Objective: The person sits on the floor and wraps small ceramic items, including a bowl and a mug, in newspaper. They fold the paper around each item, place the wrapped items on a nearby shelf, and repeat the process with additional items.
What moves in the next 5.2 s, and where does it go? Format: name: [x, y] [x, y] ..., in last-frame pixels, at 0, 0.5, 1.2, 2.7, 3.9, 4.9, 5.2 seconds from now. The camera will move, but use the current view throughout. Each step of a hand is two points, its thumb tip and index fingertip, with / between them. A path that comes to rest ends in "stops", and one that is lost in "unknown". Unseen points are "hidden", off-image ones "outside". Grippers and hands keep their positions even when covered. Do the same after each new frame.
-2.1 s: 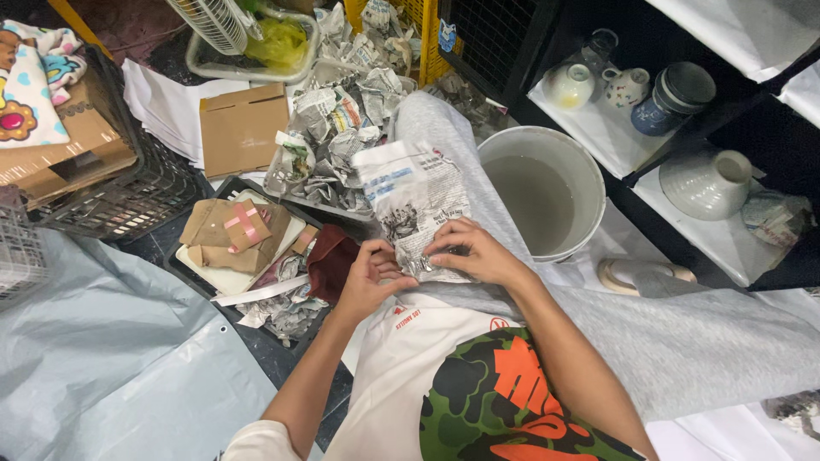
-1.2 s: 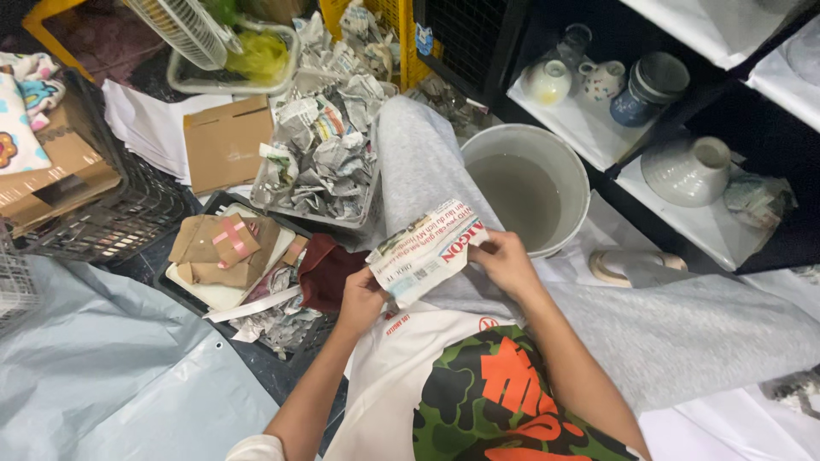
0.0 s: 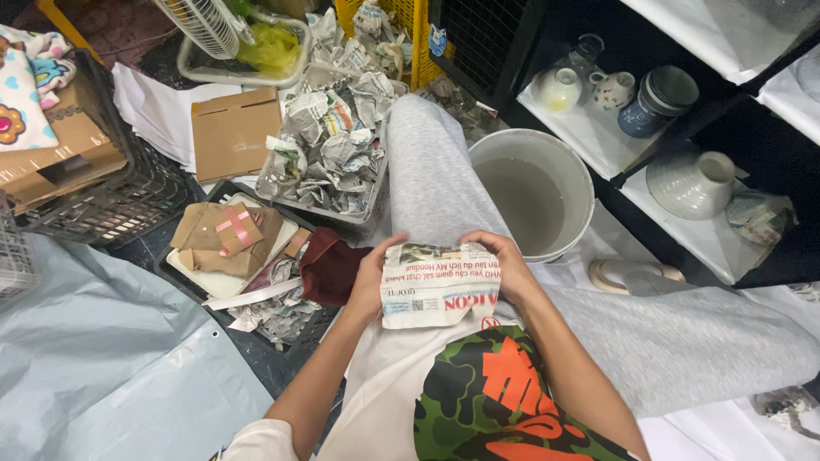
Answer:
small item wrapped in newspaper: [439, 282] [430, 275] [443, 256] [456, 247] [451, 240] [465, 248] [471, 256]
left hand: [400, 259]/[406, 244] [401, 258]/[407, 248] [418, 261]/[425, 248] [447, 248]/[448, 231] [458, 257]/[457, 247] [469, 273]/[459, 242] [473, 287]/[456, 253]
right hand: [459, 265]/[458, 248] [451, 272]/[446, 229] [467, 259]/[458, 243] [475, 240]/[468, 235] [466, 244]/[463, 243] [466, 258]/[472, 245] [460, 250]/[471, 250]

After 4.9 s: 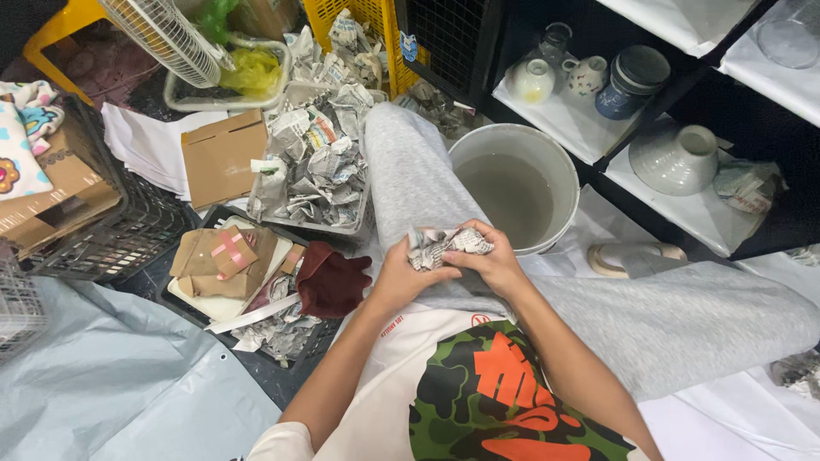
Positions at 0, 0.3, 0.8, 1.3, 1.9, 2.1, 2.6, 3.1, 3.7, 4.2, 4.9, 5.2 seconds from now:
small item wrapped in newspaper: [446, 246] [453, 254] [456, 265] [481, 259] [481, 258] [485, 247] [474, 243] [482, 227] [490, 226] [503, 204] outside outside
left hand: [452, 270]/[439, 241] [457, 284]/[439, 252] [457, 285]/[441, 274] [481, 278]/[475, 269] [490, 270]/[488, 266] [488, 259]/[487, 246] [492, 255]/[496, 244] [495, 237]/[495, 223] [492, 231]/[485, 221] [502, 216]/[497, 202] outside outside
right hand: [448, 255]/[454, 242] [442, 249]/[454, 247] [444, 245]/[454, 249] [463, 234]/[480, 251] [484, 235]/[490, 241] [506, 220]/[488, 226] [525, 244]/[527, 221] [491, 242]/[513, 222] [481, 239]/[494, 229] [499, 208]/[510, 198] [549, 190]/[550, 180] [528, 198]/[523, 194]

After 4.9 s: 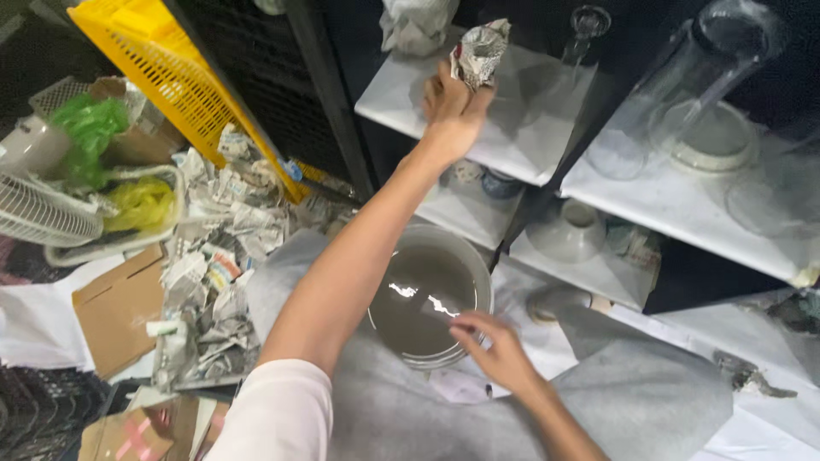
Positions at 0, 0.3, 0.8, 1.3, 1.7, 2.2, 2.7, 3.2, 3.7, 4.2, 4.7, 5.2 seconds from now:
small item wrapped in newspaper: [478, 55] [498, 19] [481, 14] [481, 20] [457, 54] stops
crumpled newspaper sheet: hidden hidden hidden hidden hidden [259, 237] [259, 237] [259, 237] [255, 245] [187, 268] [253, 309] [308, 313]
left hand: [491, 85]/[453, 52] [487, 60]/[480, 26] [466, 41]/[468, 20] [491, 70]/[473, 32] [542, 65]/[541, 27] [283, 289]/[285, 280] [265, 325]/[264, 314] [290, 253]/[276, 241] [272, 261]/[261, 263] [183, 305]/[183, 298] [253, 372]/[239, 341] [269, 388]/[237, 361]
right hand: [454, 333]/[452, 321] [438, 338]/[435, 330] [434, 350]/[429, 343] [431, 355]/[426, 345] [418, 366]/[414, 357] [370, 334]/[368, 319] [229, 317]/[232, 302] [224, 295]/[228, 284] [222, 293]/[228, 280] [225, 303]/[232, 290] [275, 309]/[286, 276] [332, 285]/[334, 275]

